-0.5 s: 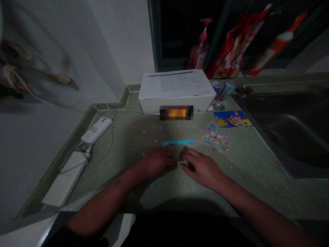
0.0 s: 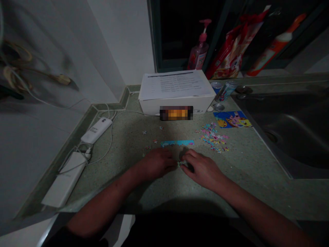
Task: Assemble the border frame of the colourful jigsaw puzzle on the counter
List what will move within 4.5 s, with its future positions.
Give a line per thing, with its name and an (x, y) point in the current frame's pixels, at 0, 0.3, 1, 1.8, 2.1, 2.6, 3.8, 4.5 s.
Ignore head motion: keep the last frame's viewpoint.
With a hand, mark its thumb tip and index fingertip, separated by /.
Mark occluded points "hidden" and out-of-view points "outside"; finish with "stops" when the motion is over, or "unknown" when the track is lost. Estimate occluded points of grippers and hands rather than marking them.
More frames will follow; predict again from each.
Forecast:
small pale patterned jigsaw edge piece: (144, 155) (144, 155) (144, 153) (144, 148) (150, 148) (180, 162) (185, 164) (185, 164)
left hand: (176, 166)/(172, 170) (176, 167)/(173, 169) (143, 157)/(145, 155) (142, 150)/(141, 150) (150, 148)/(146, 150) (180, 164)/(174, 163) (177, 169)/(177, 167) (171, 161)/(173, 161)
right hand: (184, 165)/(182, 163) (184, 164)/(182, 163) (189, 154)/(187, 152) (189, 155)/(186, 153) (188, 156)/(185, 154) (179, 167)/(178, 159) (189, 166)/(185, 164) (188, 167)/(183, 164)

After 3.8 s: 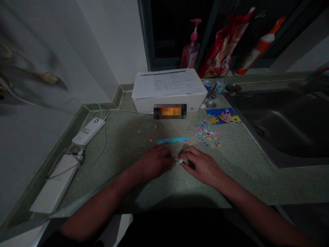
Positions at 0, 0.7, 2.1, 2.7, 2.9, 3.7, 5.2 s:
small pinkish patterned jigsaw edge piece: (145, 145) (145, 145) (145, 145) (145, 145) (145, 145) (144, 143) (167, 155)
left hand: (172, 166)/(173, 164) (166, 158)/(168, 158) (143, 152)/(144, 153) (144, 151)/(144, 151) (135, 142)/(137, 144) (141, 143)/(143, 145) (165, 152)/(164, 152)
right hand: (184, 163)/(180, 160) (182, 163)/(178, 161) (185, 157)/(182, 155) (186, 156)/(182, 155) (186, 157)/(182, 155) (186, 157)/(182, 155) (181, 163)/(177, 157)

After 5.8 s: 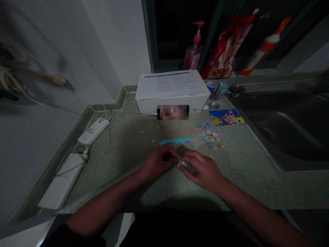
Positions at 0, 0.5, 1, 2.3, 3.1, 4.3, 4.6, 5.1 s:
small pinkish patterned jigsaw edge piece: (180, 163) (186, 160) stops
left hand: (177, 159)/(176, 158) (177, 167)/(179, 166) (177, 168)/(179, 165) (178, 168)/(180, 166) (178, 169)/(179, 166) (143, 142)/(146, 144) (147, 153)/(149, 151) (147, 153)/(147, 153)
right hand: (184, 165)/(180, 160) (191, 162)/(188, 160) (190, 163)/(188, 161) (188, 163)/(186, 159) (186, 161)/(185, 159) (192, 155)/(190, 155) stops

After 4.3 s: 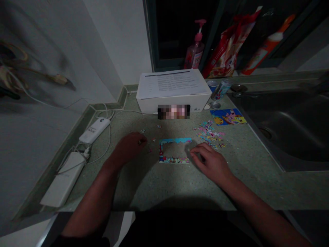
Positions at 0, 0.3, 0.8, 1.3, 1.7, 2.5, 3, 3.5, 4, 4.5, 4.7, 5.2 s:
small grey multicoloured jigsaw piece: (159, 126) (159, 126) (159, 126) (159, 126) (159, 126) (159, 126) (159, 126) (159, 126) (159, 126) (173, 142) (184, 158) (146, 139)
left hand: (144, 141)/(147, 143) (147, 152)/(150, 150) (147, 152)/(148, 152) (144, 145)/(145, 147) (154, 140)/(155, 139) (152, 141)/(154, 140) (153, 141)/(154, 141) (153, 132)/(156, 128) (157, 128)/(157, 127) (172, 144)/(172, 143) (181, 161)/(182, 160) (143, 140)/(146, 140)
right hand: (193, 154)/(191, 155) (193, 154)/(191, 154) (193, 154)/(191, 154) (193, 154)/(191, 154) (193, 154)/(191, 154) (194, 153)/(191, 154) (194, 153)/(191, 154) (193, 154)/(191, 155) (193, 153)/(191, 155) (193, 155)/(190, 153) (188, 161)/(187, 160) (190, 158)/(188, 159)

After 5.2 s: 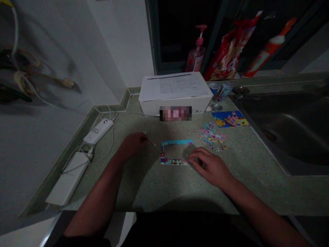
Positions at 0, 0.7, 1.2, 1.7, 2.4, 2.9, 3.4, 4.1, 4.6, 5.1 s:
small white and teal jigsaw edge piece: (145, 132) (144, 132) (187, 158) (189, 157) (191, 163) stops
left hand: (145, 141)/(147, 142) (142, 134)/(144, 132) (185, 157)/(182, 156) (184, 159)/(184, 159) (184, 170)/(187, 166) (184, 170)/(188, 166) (184, 170)/(187, 166) (184, 170)/(188, 166) (149, 149)/(150, 147) (146, 150)/(147, 149)
right hand: (191, 160)/(189, 160) (192, 159)/(190, 160) (190, 162)/(188, 157) (192, 161)/(190, 155) (195, 165)/(193, 161) (195, 165)/(191, 160) (194, 164)/(192, 161) (194, 163)/(191, 164) (202, 155)/(198, 154) (202, 155)/(198, 154)

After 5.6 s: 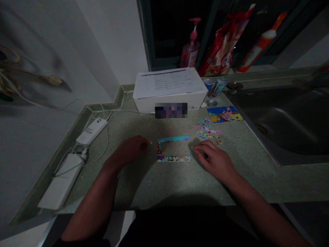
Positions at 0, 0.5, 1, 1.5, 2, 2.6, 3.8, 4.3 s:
small pink and white jigsaw edge piece: (148, 143) (170, 153) (180, 160) (193, 158) stops
left hand: (144, 148)/(145, 149) (166, 152)/(166, 152) (179, 159)/(175, 157) (185, 174)/(189, 166) (185, 175)/(189, 166) (185, 175)/(189, 166) (173, 157)/(175, 153) (140, 141)/(140, 142)
right hand: (197, 151)/(193, 151) (184, 162)/(179, 158) (183, 164)/(179, 159) (197, 160)/(194, 157) (195, 160)/(192, 156) (195, 159)/(192, 156) (197, 158)/(193, 155) (197, 158)/(194, 154)

